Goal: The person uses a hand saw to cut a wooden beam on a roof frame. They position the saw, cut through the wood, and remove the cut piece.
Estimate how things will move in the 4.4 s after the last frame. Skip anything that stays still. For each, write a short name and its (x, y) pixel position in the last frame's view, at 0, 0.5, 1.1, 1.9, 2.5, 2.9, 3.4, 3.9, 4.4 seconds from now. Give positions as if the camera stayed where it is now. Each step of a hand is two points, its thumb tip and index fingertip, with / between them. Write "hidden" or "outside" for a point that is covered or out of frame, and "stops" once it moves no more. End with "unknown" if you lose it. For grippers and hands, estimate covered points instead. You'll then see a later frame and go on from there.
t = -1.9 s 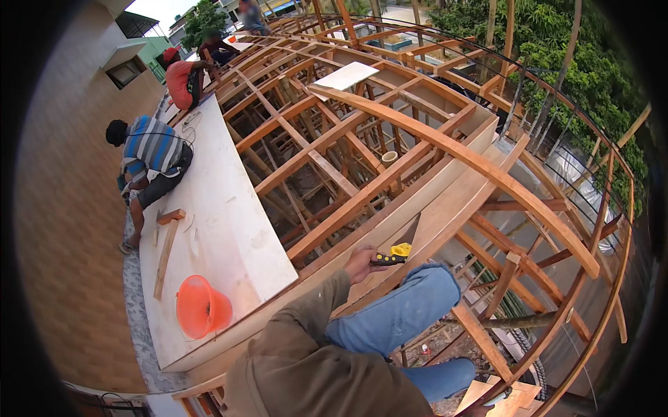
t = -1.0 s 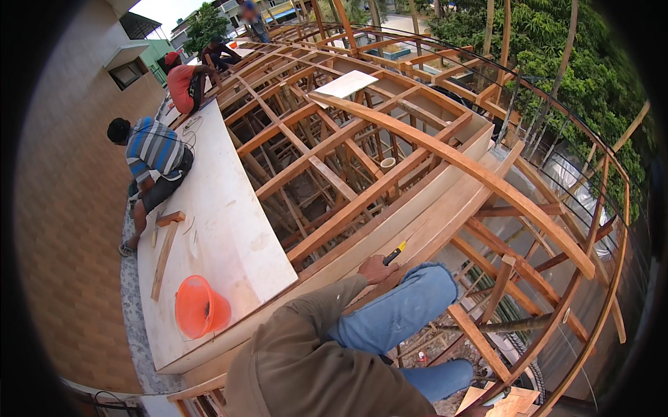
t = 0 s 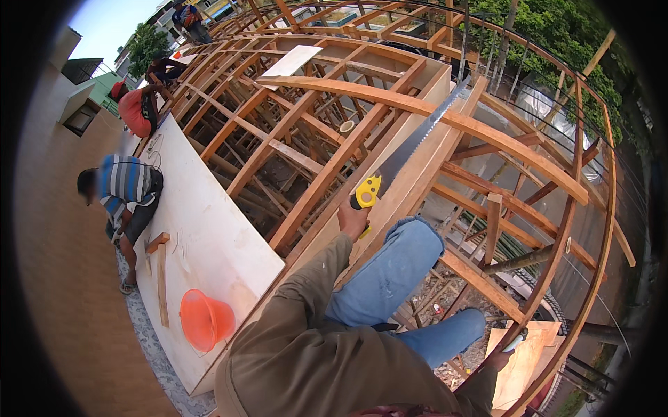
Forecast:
hand saw with yellow and black handle: (386, 172) (419, 168) (433, 157) (434, 165) (433, 143) (439, 146) (436, 142) stops
left hand: (369, 204)/(360, 199) (404, 198)/(400, 199) (422, 182)/(411, 179) (418, 187)/(412, 182) (425, 172)/(413, 173) (429, 187)/(404, 181) (427, 173)/(415, 173) (418, 196)/(398, 188) (407, 206)/(389, 200)

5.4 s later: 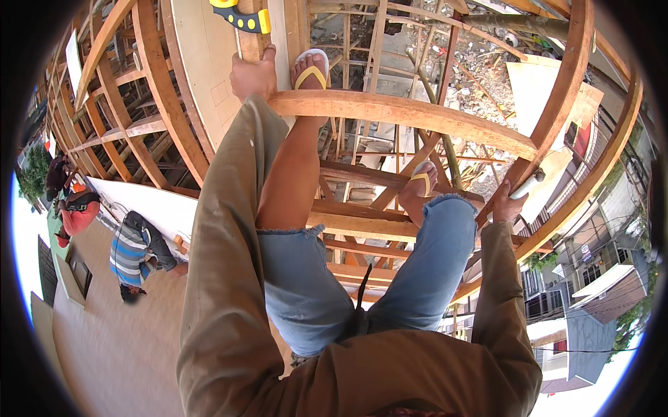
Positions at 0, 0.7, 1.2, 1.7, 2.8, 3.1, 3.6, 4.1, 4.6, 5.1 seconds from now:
hammer with white handle: (526, 187) (521, 186) (524, 185) (521, 181) (455, 64) (453, 67) (404, 99) (419, 106) (427, 95) (410, 120)
orange plastic bucket: (225, 283) (225, 283) (225, 283) (225, 283) (249, 275) (249, 268) (213, 242) (203, 246) stops
left hand: (272, 48)/(246, 59) (268, 53)/(249, 62) (270, 52)/(248, 63) (290, 53)/(260, 58) (264, 275)/(274, 264) (265, 265)/(268, 260) (236, 237)/(239, 233) (214, 235)/(220, 236) (231, 211)/(238, 215) (228, 217)/(231, 218)
right hand: (506, 179)/(526, 189) (505, 180)/(523, 187) (507, 181)/(523, 181) (504, 178)/(516, 175) (443, 84)/(456, 73) (452, 87)/(454, 73) (403, 128)/(415, 118) (427, 134)/(431, 129) (431, 131)/(447, 117) (407, 156)/(427, 139)

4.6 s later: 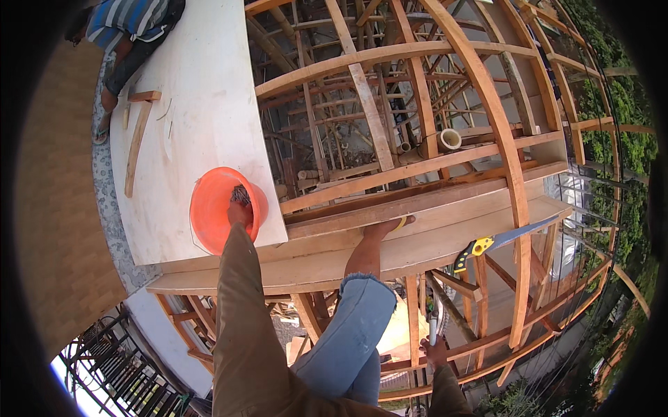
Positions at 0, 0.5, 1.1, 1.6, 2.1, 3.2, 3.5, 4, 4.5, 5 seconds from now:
hammer with white handle: (433, 329) (422, 330) (417, 335) (416, 332) (425, 328) (426, 332) (421, 345) (394, 362) (427, 364) (478, 316)
handful of nails: hidden hidden hidden hidden hidden (235, 201) (225, 203) (221, 195) (392, 346) (455, 290)
left hand: (254, 201)/(246, 205) (244, 197)/(240, 197) (236, 209)/(232, 208) (238, 211)/(234, 213) (238, 206)/(236, 208) (239, 203)/(240, 203) (228, 201)/(227, 206) (226, 193)/(230, 193) (391, 348)/(383, 351) (446, 299)/(444, 303)
right hand: (423, 339)/(427, 338) (410, 339)/(415, 338) (405, 343)/(411, 342) (403, 339)/(409, 338) (413, 341)/(417, 339) (415, 342)/(419, 340) (407, 352)/(414, 350) (380, 366)/(385, 364) (410, 374)/(424, 363) (463, 328)/(468, 319)

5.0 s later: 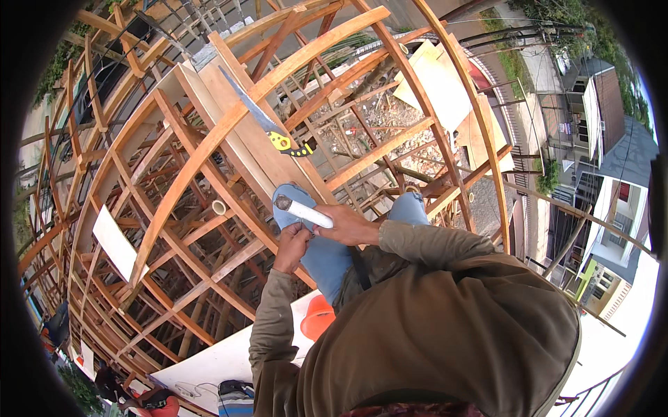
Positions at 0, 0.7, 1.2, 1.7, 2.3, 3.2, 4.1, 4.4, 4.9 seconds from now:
hammer with white handle: (307, 213) (363, 176) (413, 164) (378, 182) (326, 163) (301, 174) (313, 136) (329, 128) (384, 164)
handful of nails: (300, 228) (337, 194) (375, 192) (351, 211) (296, 214) (305, 272) (348, 324) hidden hidden
left hand: (308, 232)/(311, 233) (336, 201)/(340, 203) (379, 179)/(375, 185) (347, 186)/(354, 195) (258, 187)/(289, 181) (288, 279)/(287, 270) (346, 322)/(351, 320) (326, 305)/(330, 308) (261, 283)/(265, 283)
right hand: (316, 232)/(313, 219) (365, 210)/(363, 193) (400, 194)/(395, 175) (368, 222)/(362, 203) (318, 214)/(317, 185) (316, 198)/(314, 184) (341, 142)/(338, 133) (353, 137)/(344, 126) (398, 181)/(395, 165)

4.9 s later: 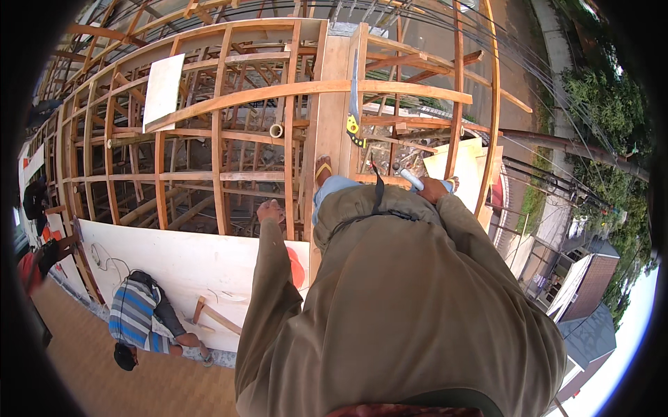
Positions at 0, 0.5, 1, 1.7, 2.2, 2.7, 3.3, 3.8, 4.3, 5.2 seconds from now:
hammer with white handle: (413, 180) (447, 214) (414, 264) (375, 260) (349, 257) (346, 254) (352, 258) (354, 246) (371, 241) (366, 271)
left hand: (274, 199)/(277, 201) (270, 165)/(270, 164) (275, 132)/(272, 136) (352, 103)/(348, 102) (327, 121)/(323, 116) (315, 116)/(315, 112) (296, 118)/(294, 116) (300, 120)/(297, 118) (285, 129)/(282, 127) (296, 168)/(292, 163)
right hand: (415, 194)/(418, 186) (435, 222)/(446, 219) (403, 259)/(403, 260) (321, 249)/(326, 249) (338, 261)/(338, 262) (333, 262)/(335, 263) (339, 268)/(342, 267) (341, 256)/(347, 256) (360, 252)/(365, 250) (356, 281)/(361, 280)

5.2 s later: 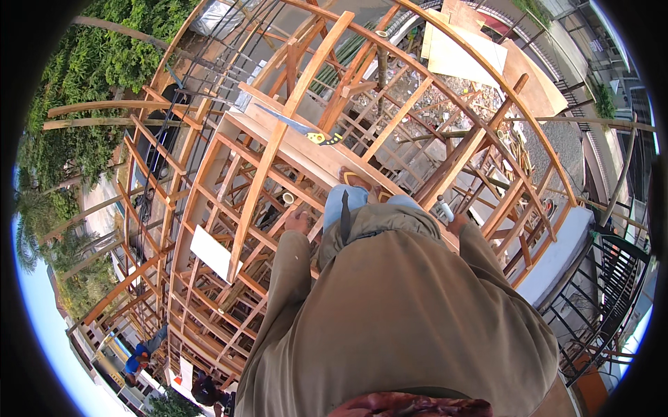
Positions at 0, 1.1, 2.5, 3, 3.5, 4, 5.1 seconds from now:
hand saw with yellow and black handle: (301, 129) (301, 129) (301, 129) (305, 132) (326, 120) (330, 117) (334, 118)
hammer with white handle: (447, 212) (456, 197) (326, 150) (328, 154) (350, 160) (344, 157) (344, 159)
long loose wooden beam: (271, 149) (271, 149) (280, 127) (287, 119) (308, 132) (308, 131) (299, 129)
left hand: (306, 212)/(304, 211) (319, 236)/(316, 236) (285, 152)/(269, 142) (284, 146)/(275, 141) (285, 172)/(278, 164) (279, 175)/(271, 166) (277, 166)/(270, 154)
right hand: (446, 228)/(451, 222) (457, 214)/(461, 206) (336, 149)/(334, 146) (337, 152)/(335, 149) (352, 162)/(352, 155) (346, 162)/(349, 153) (343, 165)/(346, 156)

